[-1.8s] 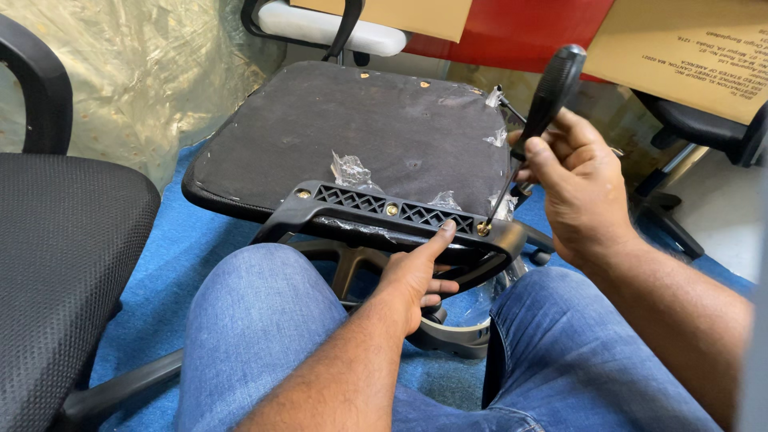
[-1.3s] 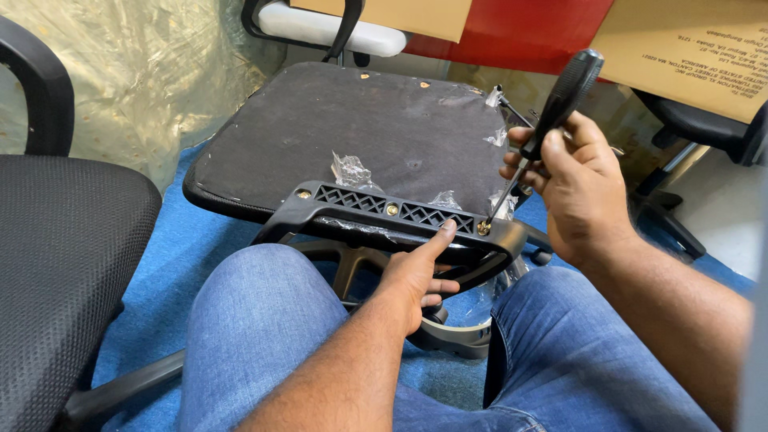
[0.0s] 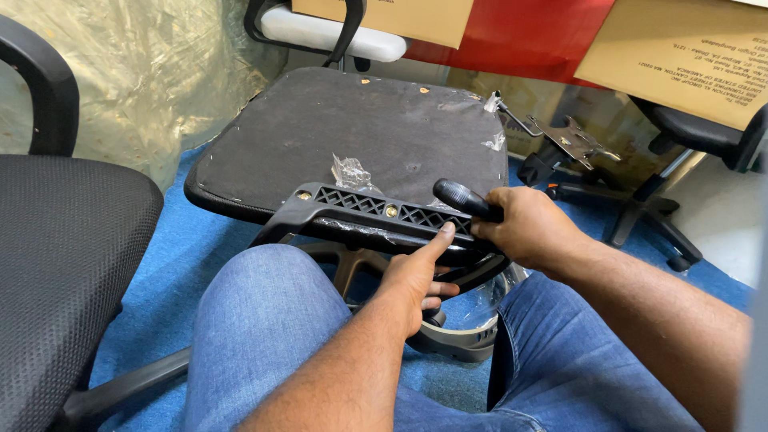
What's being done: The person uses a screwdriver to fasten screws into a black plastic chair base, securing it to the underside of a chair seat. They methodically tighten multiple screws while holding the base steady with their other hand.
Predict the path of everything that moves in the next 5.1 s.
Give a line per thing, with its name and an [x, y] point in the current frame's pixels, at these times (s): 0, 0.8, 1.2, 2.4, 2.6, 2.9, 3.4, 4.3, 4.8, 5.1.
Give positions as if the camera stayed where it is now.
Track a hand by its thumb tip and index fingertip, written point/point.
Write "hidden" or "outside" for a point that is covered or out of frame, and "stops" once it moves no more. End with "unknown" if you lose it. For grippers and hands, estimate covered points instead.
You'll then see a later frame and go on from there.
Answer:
black-handled screwdriver: [476, 206] [503, 178] [492, 175] [469, 129] [467, 124] [463, 130] [445, 131] [463, 133] stops
black plastic armrest with lattice bracket: [390, 230] [390, 228] [391, 231] [416, 241] [420, 239] [418, 240] [419, 238] [415, 236] [413, 235] [408, 235]
brass screw: [482, 225] [487, 220] [470, 201] hidden hidden hidden [471, 208] stops
brass screw: [391, 211] [391, 211] [391, 211] [418, 214] [418, 212] [417, 212] [415, 210] [409, 211] [408, 213] hidden
left hand: [451, 227]/[446, 256] [452, 225]/[443, 253] [456, 236]/[444, 262] [427, 223]/[415, 246] [429, 223]/[417, 240] [431, 221]/[418, 241] [431, 219]/[415, 226] [422, 216]/[403, 229] [417, 210]/[384, 231] [417, 208]/[358, 253]
right hand: [473, 229]/[483, 223] [486, 206]/[492, 200] [475, 191]/[484, 200] [477, 113]/[490, 58] [474, 116]/[484, 58] [475, 114]/[476, 66] [457, 97]/[466, 47] [504, 61]/[486, 52] [471, 95]/[474, 73] [442, 143]/[446, 120]

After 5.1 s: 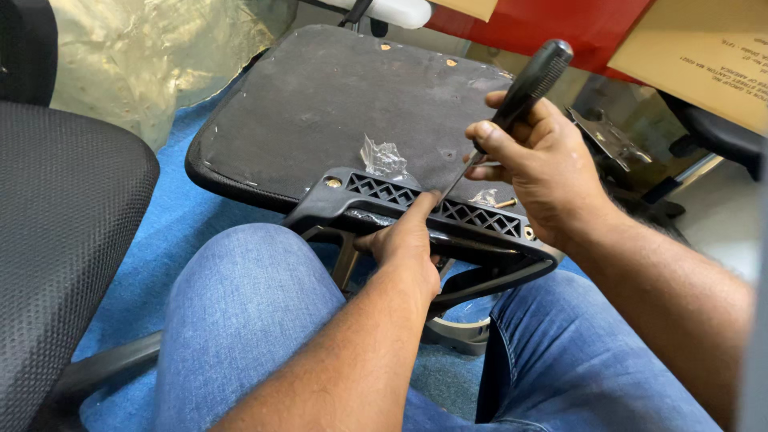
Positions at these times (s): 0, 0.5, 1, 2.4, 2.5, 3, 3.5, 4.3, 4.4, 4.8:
black-handled screwdriver: [502, 122] [503, 123] [510, 134] [511, 130] [511, 129] [511, 129] [516, 137] stops
left hand: [441, 196]/[368, 238] [440, 198]/[353, 238] stops
right hand: [482, 127]/[486, 101] [484, 129]/[489, 104] [509, 134]/[524, 100] [496, 135]/[503, 119] [503, 133]/[508, 110] [498, 136]/[503, 128] [501, 139]/[511, 127] [506, 135]/[513, 120] [508, 135]/[517, 118] [502, 139]/[507, 131]

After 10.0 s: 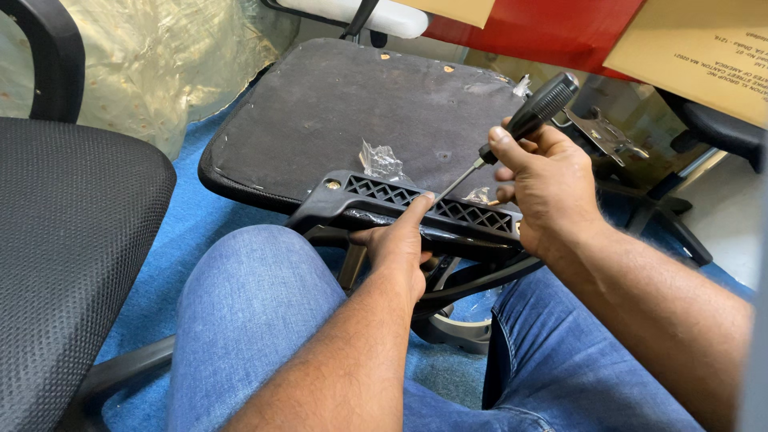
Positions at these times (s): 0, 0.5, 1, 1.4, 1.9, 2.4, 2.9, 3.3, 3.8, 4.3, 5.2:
black-handled screwdriver: [505, 137] [501, 134] [508, 135] [504, 131] [500, 132] [500, 132] [498, 127] [502, 130] [497, 128] [512, 122] [461, 115]
left hand: [431, 202]/[353, 237] [430, 201]/[353, 238] [432, 203]/[354, 236] [432, 201]/[355, 236] [431, 201]/[355, 238] [433, 199]/[356, 238] [434, 199]/[357, 237] [433, 200]/[358, 236] [431, 199]/[357, 238] [425, 195]/[356, 236] [429, 194]/[367, 229]
right hand: [495, 135]/[497, 131] [497, 136]/[493, 132] [495, 130]/[495, 138] [498, 129]/[495, 124] [496, 128]/[490, 132] [493, 126]/[491, 130] [492, 123]/[485, 126] [493, 123]/[489, 131] [494, 126]/[485, 125] [513, 120]/[507, 114] [455, 145]/[521, 14]

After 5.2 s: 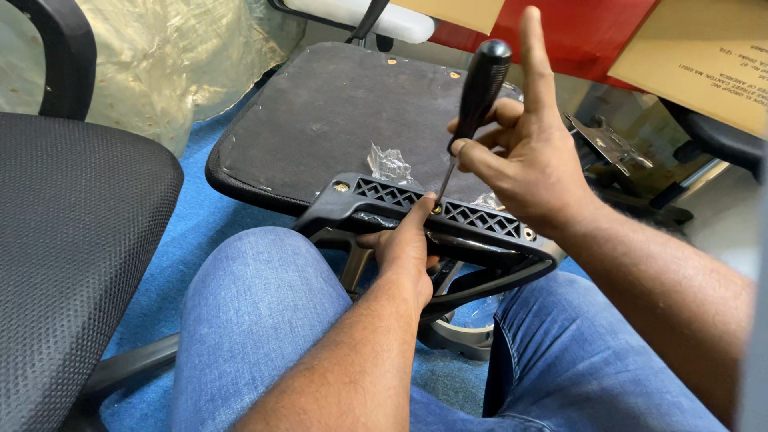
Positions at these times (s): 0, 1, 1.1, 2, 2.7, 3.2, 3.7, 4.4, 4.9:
black-handled screwdriver: [468, 122] [471, 121] [480, 126] [481, 123] [490, 125] [491, 117] [495, 125] [487, 123] [483, 127]
black plastic armrest with lattice bracket: [432, 229] [431, 228] [431, 228] [429, 231] [433, 236] [440, 237] stops
brass screw: [437, 209] [433, 207] [434, 207] [438, 206] [458, 194] stops
left hand: [433, 200]/[370, 232] [430, 201]/[367, 231] [432, 200]/[369, 230] [429, 213]/[405, 230] [430, 222]/[389, 245] [426, 215]/[400, 255] [434, 224]/[425, 269] [465, 238]/[436, 205] [460, 197]/[457, 193]
right hand: [461, 152]/[531, 25] [507, 66]/[507, 36] [490, 59]/[501, 30] [513, 65]/[510, 44] [495, 95]/[501, 63] [513, 83]/[515, 48] [514, 67]/[517, 53] [509, 73]/[511, 41] [513, 78]/[502, 53]

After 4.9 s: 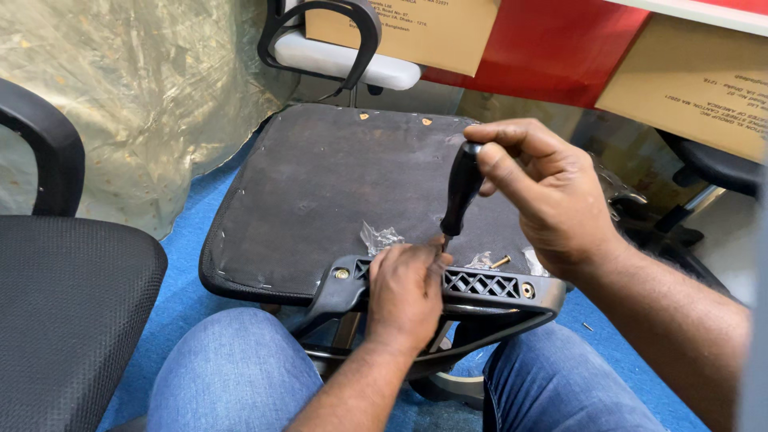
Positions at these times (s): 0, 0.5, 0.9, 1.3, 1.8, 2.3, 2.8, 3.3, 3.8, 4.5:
black-handled screwdriver: [458, 204] [458, 200] [467, 201] [467, 201] [470, 199] [463, 199] [467, 198] [467, 198] [476, 201] [476, 193]
left hand: [446, 259]/[445, 252] [452, 250]/[443, 241] [458, 253]/[445, 248] [453, 249]/[455, 240] [457, 246]/[458, 235] [463, 252]/[447, 242] [457, 249]/[447, 242] [459, 249]/[448, 242] [457, 248]/[449, 242] [444, 279]/[440, 260]
right hand: [483, 158]/[471, 133] [476, 179]/[470, 130] [470, 187]/[474, 135] [477, 182]/[472, 137] [484, 181]/[482, 133] [467, 200]/[464, 187] [476, 198]/[476, 154] [470, 205]/[464, 173] [464, 221]/[458, 182] [477, 204]/[469, 165]

